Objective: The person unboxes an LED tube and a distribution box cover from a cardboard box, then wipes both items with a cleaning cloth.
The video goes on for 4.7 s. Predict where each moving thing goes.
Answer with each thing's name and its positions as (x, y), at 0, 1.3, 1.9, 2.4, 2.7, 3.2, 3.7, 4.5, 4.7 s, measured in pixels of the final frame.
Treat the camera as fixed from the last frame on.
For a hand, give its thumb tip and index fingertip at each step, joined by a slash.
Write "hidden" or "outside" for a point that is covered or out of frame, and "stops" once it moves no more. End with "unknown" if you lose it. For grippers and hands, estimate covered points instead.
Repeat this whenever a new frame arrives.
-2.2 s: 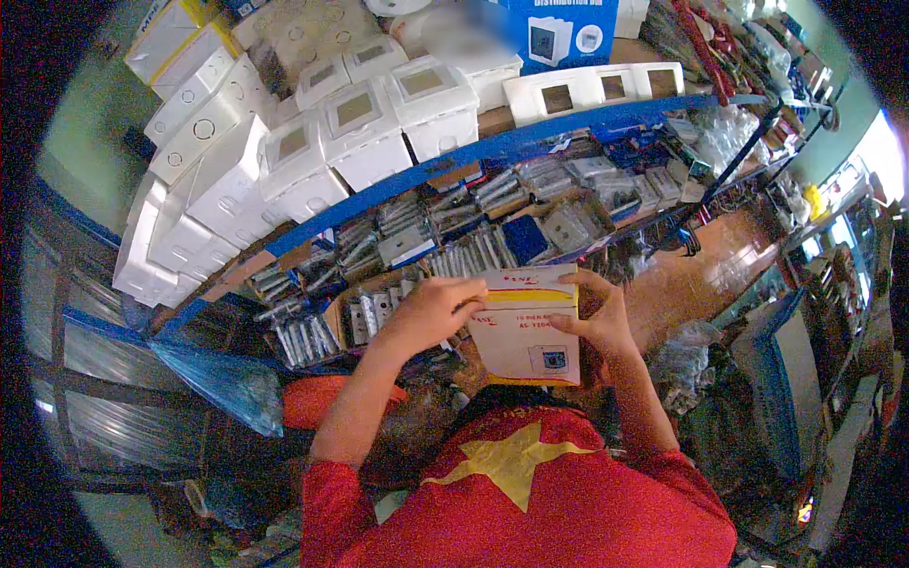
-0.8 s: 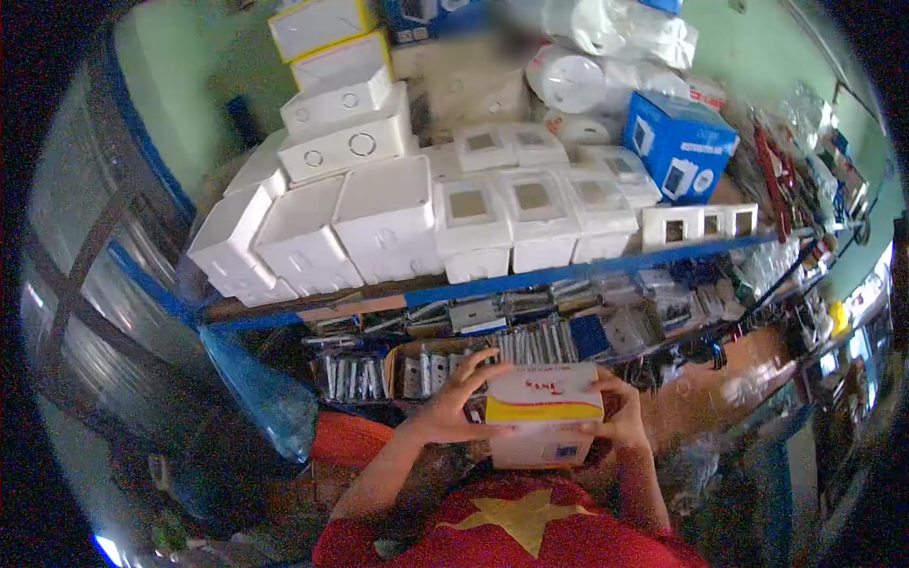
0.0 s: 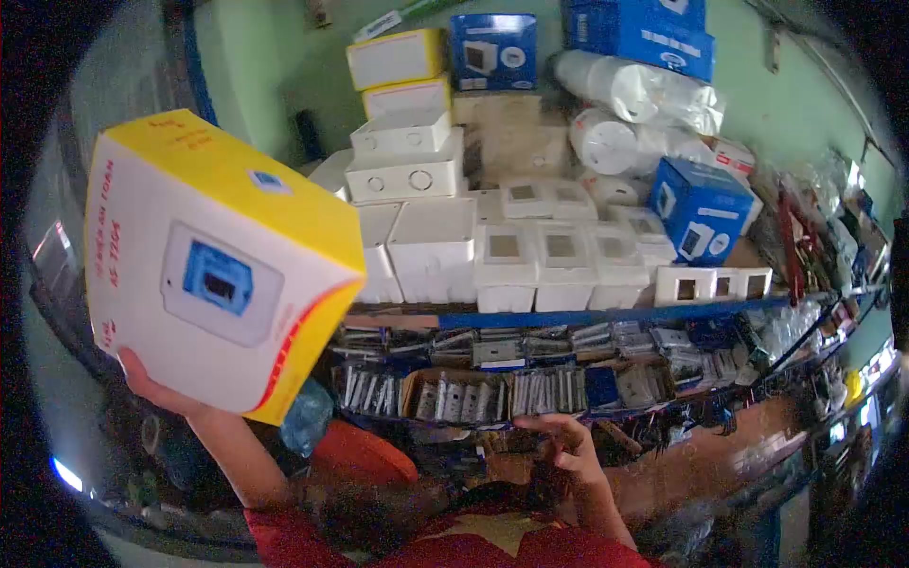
yellow and white cardboard box: (220, 263) (679, 319) (683, 367) (679, 369) (681, 295) (642, 153) outside (390, 11) (391, 15)
long green LED tube box: (405, 14) (405, 14) outside outside outside (294, 34) (137, 108) (201, 153) (195, 145)
red cleaning cloth: (543, 480) (594, 463) (589, 447) (584, 434) (581, 427) (651, 350) (528, 117) (444, 130) (444, 128)
left hand: (124, 351)/(138, 296) (512, 83)/(528, 59) (389, 15)/(384, 5) (377, 6)/outside (321, 15)/(308, 1) (161, 131)/(140, 116) (93, 300)/(73, 298) (134, 335)/(109, 324) (130, 333)/(107, 323)
right hand: (555, 461)/(541, 417) (637, 337)/(682, 324) (658, 308)/(709, 310) (664, 301)/(717, 305) (676, 290)/(724, 292) (698, 234)/(752, 231) outside (403, 19)/(447, 19) (410, 21)/(455, 15)

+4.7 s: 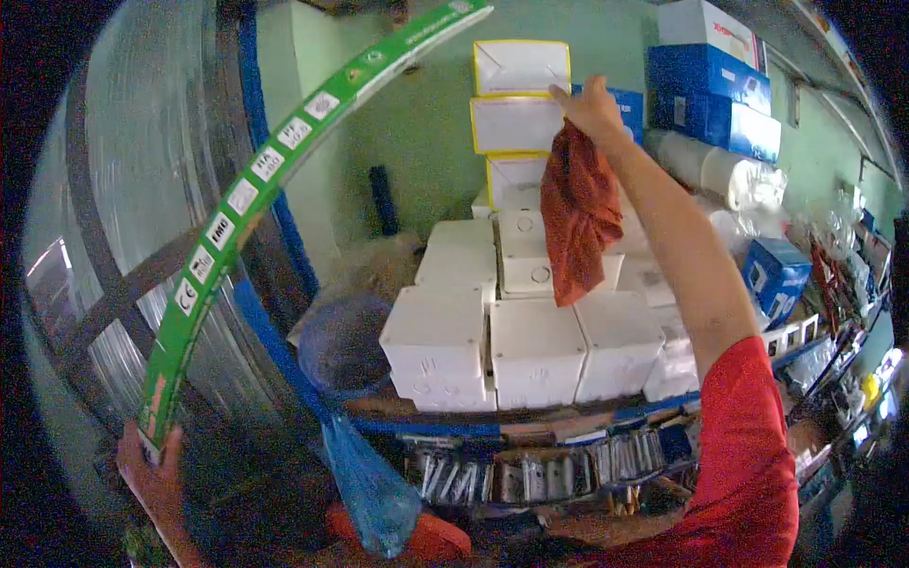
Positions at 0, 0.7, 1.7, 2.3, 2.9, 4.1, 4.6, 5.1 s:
long green LED tube box: (253, 187) (794, 445) (759, 488) (742, 481) (761, 478) (763, 497) (747, 482) (788, 462)
red cleaning cloth: (577, 210) (733, 467) (730, 541) (733, 512) (731, 522) (701, 551) (726, 525) (754, 524)
left hand: (165, 438)/(127, 418) (663, 520)/(654, 473) (746, 544)/(747, 507) (616, 505)/(615, 490) (596, 509)/(614, 505) (732, 533)/(728, 524) (626, 513)/(634, 497) (598, 546)/(608, 536)
right hand: (552, 86)/(588, 87) (838, 346)/(812, 333) (767, 451)/(750, 450) (791, 446)/(777, 434) (792, 438)/(801, 410) (749, 468)/(736, 464) (768, 472)/(763, 464) (761, 489)/(774, 465)

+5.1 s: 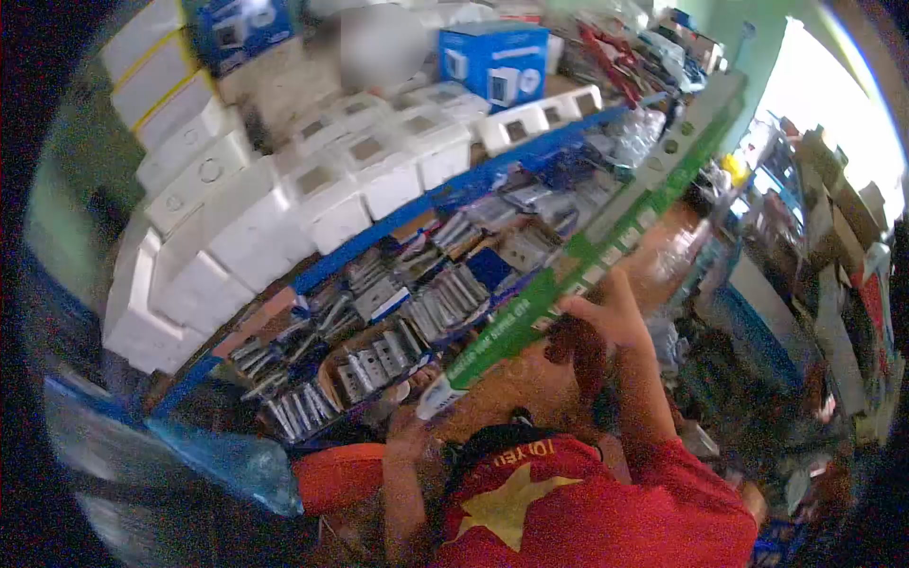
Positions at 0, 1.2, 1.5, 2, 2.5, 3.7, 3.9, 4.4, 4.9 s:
long green LED tube box: (589, 256) (478, 246) (489, 289) (473, 389) (491, 379) (476, 314) (475, 316) (481, 327) (468, 322)
red cleaning cloth: (579, 348) (489, 412) hidden hidden hidden (549, 391) (555, 397) (541, 386) (552, 393)
left hand: (427, 417)/(435, 401) (433, 444)/(438, 434) (417, 431)/(421, 418) (422, 435)/(426, 421) (444, 435)/(448, 425) (458, 299)/(386, 266) (456, 297)/(394, 272) (396, 303)/(390, 283) (383, 299)/(374, 286)
right hand: (561, 301)/(570, 263) (441, 382)/(441, 350) (434, 404)/(437, 370) (435, 443)/(428, 405) (482, 398)/(482, 352) (537, 371)/(537, 349) (531, 367)/(536, 349) (548, 360)/(547, 346) (541, 358)/(546, 342)

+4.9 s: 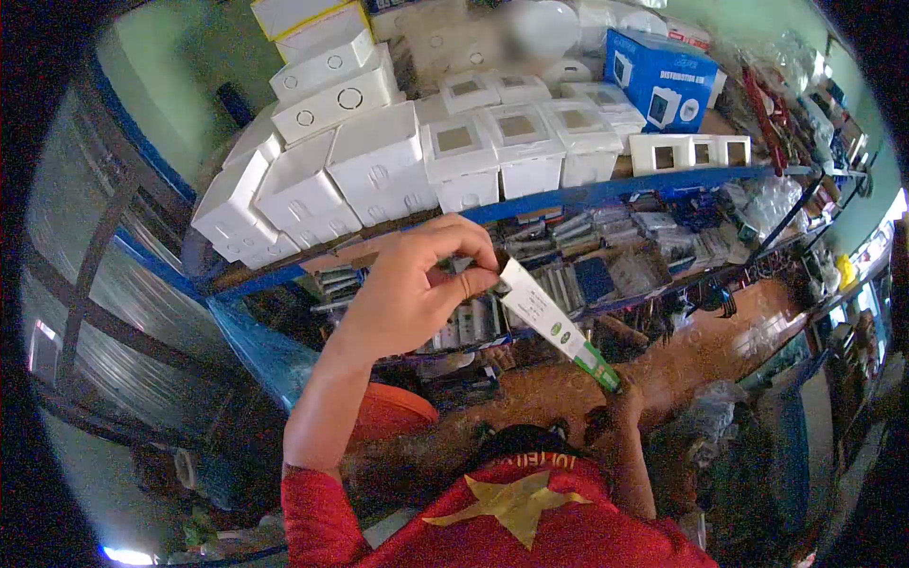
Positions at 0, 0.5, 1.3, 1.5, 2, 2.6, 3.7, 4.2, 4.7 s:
long green LED tube box: (557, 327) (538, 338) (522, 321) (522, 319) (510, 315) (503, 304) (533, 369) (517, 372) (570, 367)
red cleaning cloth: (599, 423) (597, 421) (610, 417) (614, 419) (603, 423) (621, 390) (683, 435) (619, 444) (623, 425)
left hand: (490, 283)/(486, 269) (458, 311)/(443, 299) (426, 270)/(427, 268) (424, 265)/(427, 266) (386, 255)/(387, 248) (247, 235)/(248, 209) (415, 380)/(418, 375) (445, 362)/(452, 357) (393, 369)/(404, 357)
right hand: (605, 386)/(617, 373) (608, 392)/(618, 372) (608, 386)/(620, 371) (610, 387)/(622, 373) (614, 384)/(636, 367) (657, 358)/(658, 351) (658, 400)/(708, 331) (609, 408)/(617, 355) (667, 349)/(670, 318)

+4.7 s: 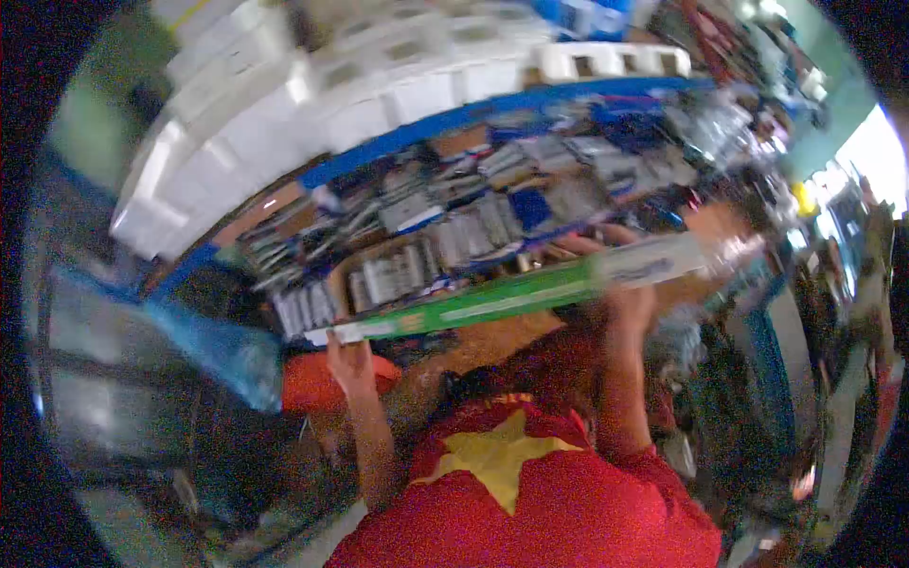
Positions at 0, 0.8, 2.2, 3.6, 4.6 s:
long green LED tube box: (504, 298) (480, 324) (516, 296) (515, 259) hidden
red cleaning cloth: (568, 355) (532, 353) (541, 322) (610, 308) (345, 294)
left hand: (330, 332)/(339, 318) (475, 361)/(424, 305) (460, 330)/(429, 281) (332, 267)/(332, 257) (434, 288)/(416, 263)
right hand: (603, 262)/(605, 230) (542, 261)/(516, 267) (580, 271)/(563, 262) (651, 264)/(633, 246) (313, 230)/(307, 192)

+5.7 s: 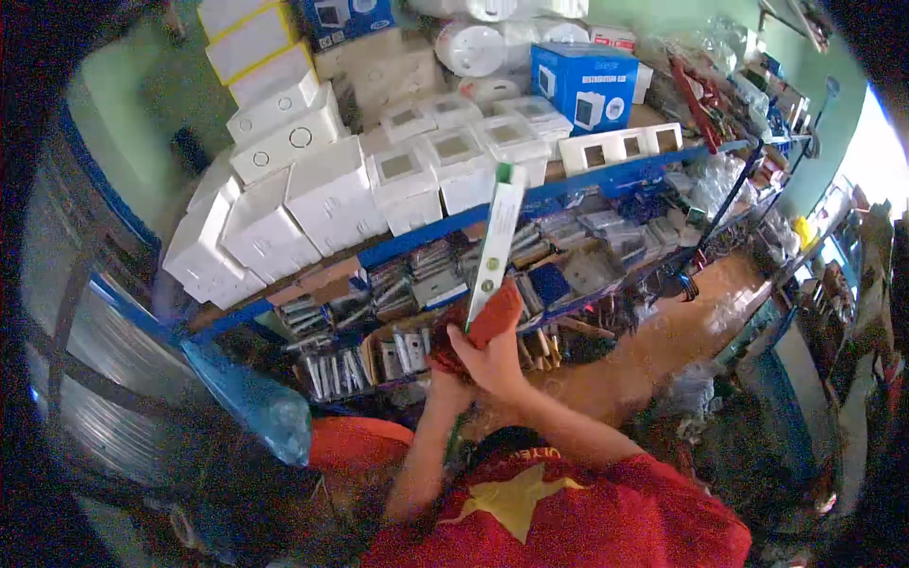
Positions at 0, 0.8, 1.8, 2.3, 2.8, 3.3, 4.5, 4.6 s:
long green LED tube box: (487, 284) (526, 375) (579, 347) (613, 318) (634, 355) (635, 360) (630, 374) (642, 372)
red cleaning cloth: (480, 327) (559, 301) (588, 319) (614, 344) (705, 285) (720, 312) (681, 317) (701, 311)
left hand: (480, 344)/(466, 319) (532, 413)/(517, 401) (572, 411)/(556, 380) (602, 399)/(594, 373) (613, 421)/(605, 390) (602, 434)/(599, 419) (598, 437)/(593, 423) (615, 435)/(607, 415)
right hand: (454, 330)/(498, 282) (559, 288)/(590, 257) (605, 314)/(631, 303) (605, 330)/(614, 312) (715, 251)/(710, 252) (738, 292)/(726, 280) (704, 308)/(705, 303) (717, 298)/(717, 293)

